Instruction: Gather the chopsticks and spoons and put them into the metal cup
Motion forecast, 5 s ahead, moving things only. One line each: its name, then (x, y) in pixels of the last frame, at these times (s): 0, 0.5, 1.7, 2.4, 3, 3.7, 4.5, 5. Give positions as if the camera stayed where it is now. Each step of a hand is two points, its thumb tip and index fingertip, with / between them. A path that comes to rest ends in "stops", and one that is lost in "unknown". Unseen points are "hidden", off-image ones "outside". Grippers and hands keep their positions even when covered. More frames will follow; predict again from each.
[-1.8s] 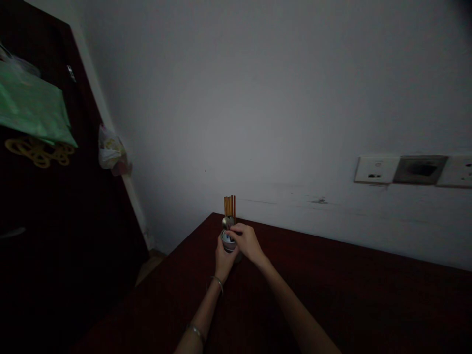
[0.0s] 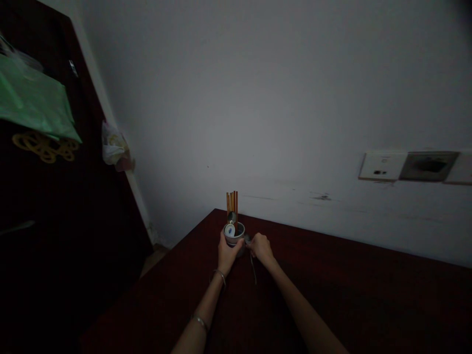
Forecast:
white ceramic soup spoon: (231, 232) (231, 232) (224, 212) (217, 234) (213, 248) stops
large metal spoon: hidden hidden hidden (233, 222) (233, 222) (233, 221) (216, 262) (218, 313)
left hand: (241, 240)/(229, 227) (242, 240)/(227, 224) (217, 198)/(217, 198) unknown
right hand: (248, 245)/(250, 247) (240, 227)/(241, 221) (234, 235)/(237, 222) (234, 235)/(237, 223) (235, 235)/(237, 222) (235, 236)/(237, 220) (253, 219)/(248, 213) (250, 238)/(244, 232)

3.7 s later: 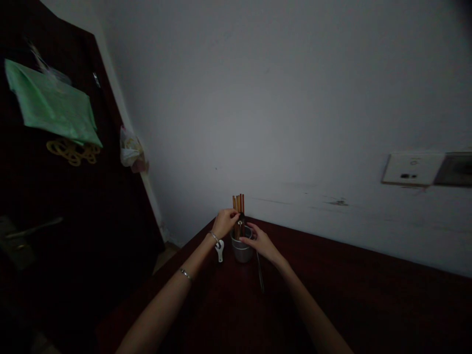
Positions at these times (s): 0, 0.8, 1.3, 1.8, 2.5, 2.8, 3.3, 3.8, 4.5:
large metal spoon: (240, 224) (222, 267) (223, 318) (218, 325) (216, 321) stops
reddish-brown chopstick: hidden hidden hidden hidden hidden (243, 200) (278, 219) (271, 253) (267, 255)
reddish-brown chopstick: hidden hidden hidden hidden hidden (247, 200) (281, 219) (272, 253) (278, 256)
left hand: (240, 214)/(240, 216) (204, 238)/(202, 244) (205, 298)/(203, 303) (209, 289)/(205, 283) (218, 236)/(219, 229) (223, 226)/(224, 220) (226, 219)/(222, 215) (239, 217)/(235, 214) (244, 221)/(241, 217)
right hand: (242, 240)/(245, 223) (260, 224)/(254, 218) (256, 244)/(251, 237) (247, 210)/(249, 204) (239, 214)/(240, 212) (245, 194)/(246, 191) (281, 205)/(282, 204) (269, 236)/(271, 235) (272, 241)/(276, 239)

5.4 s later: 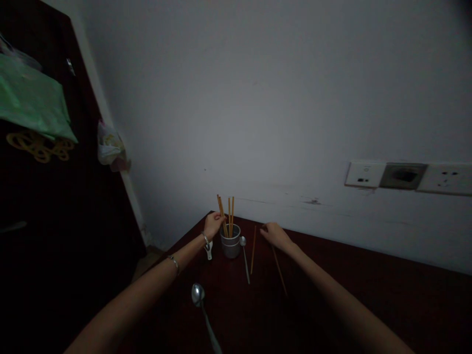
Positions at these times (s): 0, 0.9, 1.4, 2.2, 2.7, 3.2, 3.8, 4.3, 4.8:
light wooden chopstick: hidden (201, 256) (167, 295) (161, 315) (162, 307) stops
light wooden chopstick: hidden (209, 251) (240, 302) (254, 325) (246, 309) stops
light wooden chopstick: (229, 216) (229, 216) (229, 216) (229, 216) (229, 216) (229, 217) (211, 188) (200, 231) (201, 231)
light wooden chopstick: (232, 216) (232, 216) (232, 216) (232, 216) (232, 216) (232, 217) (241, 186) (243, 226) (230, 224)
right hand: (262, 231)/(263, 234) (207, 255)/(206, 245) (236, 309)/(231, 291) (255, 325)/(247, 304) (248, 232)/(245, 224) (230, 216)/(232, 214) (242, 180)/(242, 180) (237, 223)/(238, 223) (226, 224)/(226, 224)

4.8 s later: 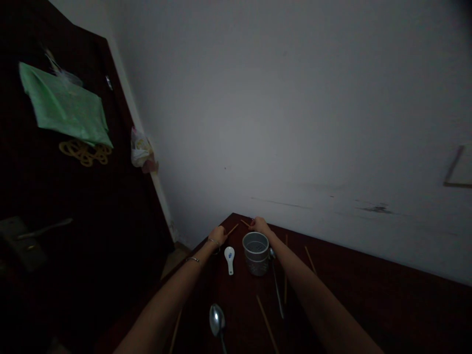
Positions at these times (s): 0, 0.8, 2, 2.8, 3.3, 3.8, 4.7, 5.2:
white ceramic soup spoon: (229, 260) (230, 262) (221, 256) (215, 265) stops
light wooden chopstick: (255, 229) (264, 233) stops
right hand: (250, 229)/(250, 228) (279, 282)/(280, 282) (280, 267)/(282, 268) (458, 352)/(446, 348) outside unknown

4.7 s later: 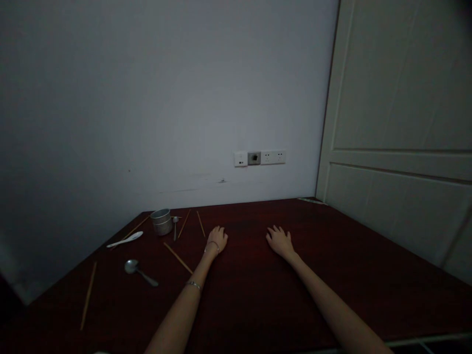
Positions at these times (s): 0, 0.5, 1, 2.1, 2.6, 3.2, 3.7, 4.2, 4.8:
light wooden chopstick: (88, 295) (88, 295) (88, 295) (88, 295) (88, 295) (88, 295) (82, 300) (115, 236) (227, 234)
light wooden chopstick: (181, 261) (181, 261) (181, 261) (181, 261) (181, 261) (181, 261) (182, 262) (193, 242) (235, 231)
left hand: (226, 234)/(224, 229) (226, 234)/(224, 229) (225, 235)/(224, 231) (227, 235)/(227, 229) (163, 202)/(164, 204) (101, 267)/(92, 273) (100, 269)/(94, 274) (119, 213)/(116, 216) (226, 211)/(225, 213)
right hand: (268, 235)/(269, 229) (268, 235)/(269, 229) (269, 236)/(269, 230) (267, 236)/(267, 230) (194, 242)/(192, 244) (176, 254)/(178, 251) (176, 256)/(176, 254) (187, 232)/(187, 234) (233, 219)/(232, 219)

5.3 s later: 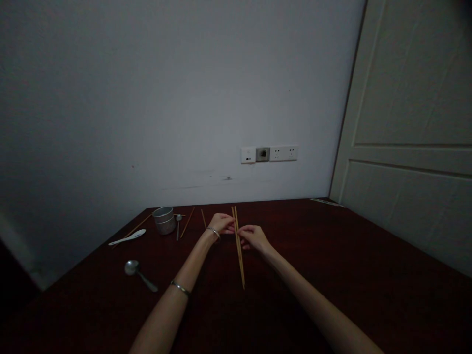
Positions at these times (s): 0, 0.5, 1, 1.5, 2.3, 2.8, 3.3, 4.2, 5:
light wooden chopstick: (237, 247) (239, 250) (239, 255) (236, 260) (231, 268) (225, 276) (224, 276) (224, 263) (224, 263)
light wooden chopstick: (240, 246) (241, 248) (241, 253) (238, 257) (234, 264) (227, 273) (226, 273) (226, 263) (226, 263)
left hand: (236, 220)/(234, 222) (240, 224)/(236, 224) (239, 226)/(235, 226) (235, 229)/(231, 235) (232, 237)/(230, 243) (230, 246)/(225, 243) (229, 248)/(225, 245) (190, 218)/(189, 216) (194, 220)/(191, 218)
right hand: (239, 232)/(238, 232) (238, 235)/(239, 234) (237, 239)/(239, 238) (235, 245)/(236, 243) (228, 249)/(233, 248) (238, 241)/(239, 245) (241, 241)/(241, 245) (215, 223)/(213, 223) (202, 219)/(204, 216)

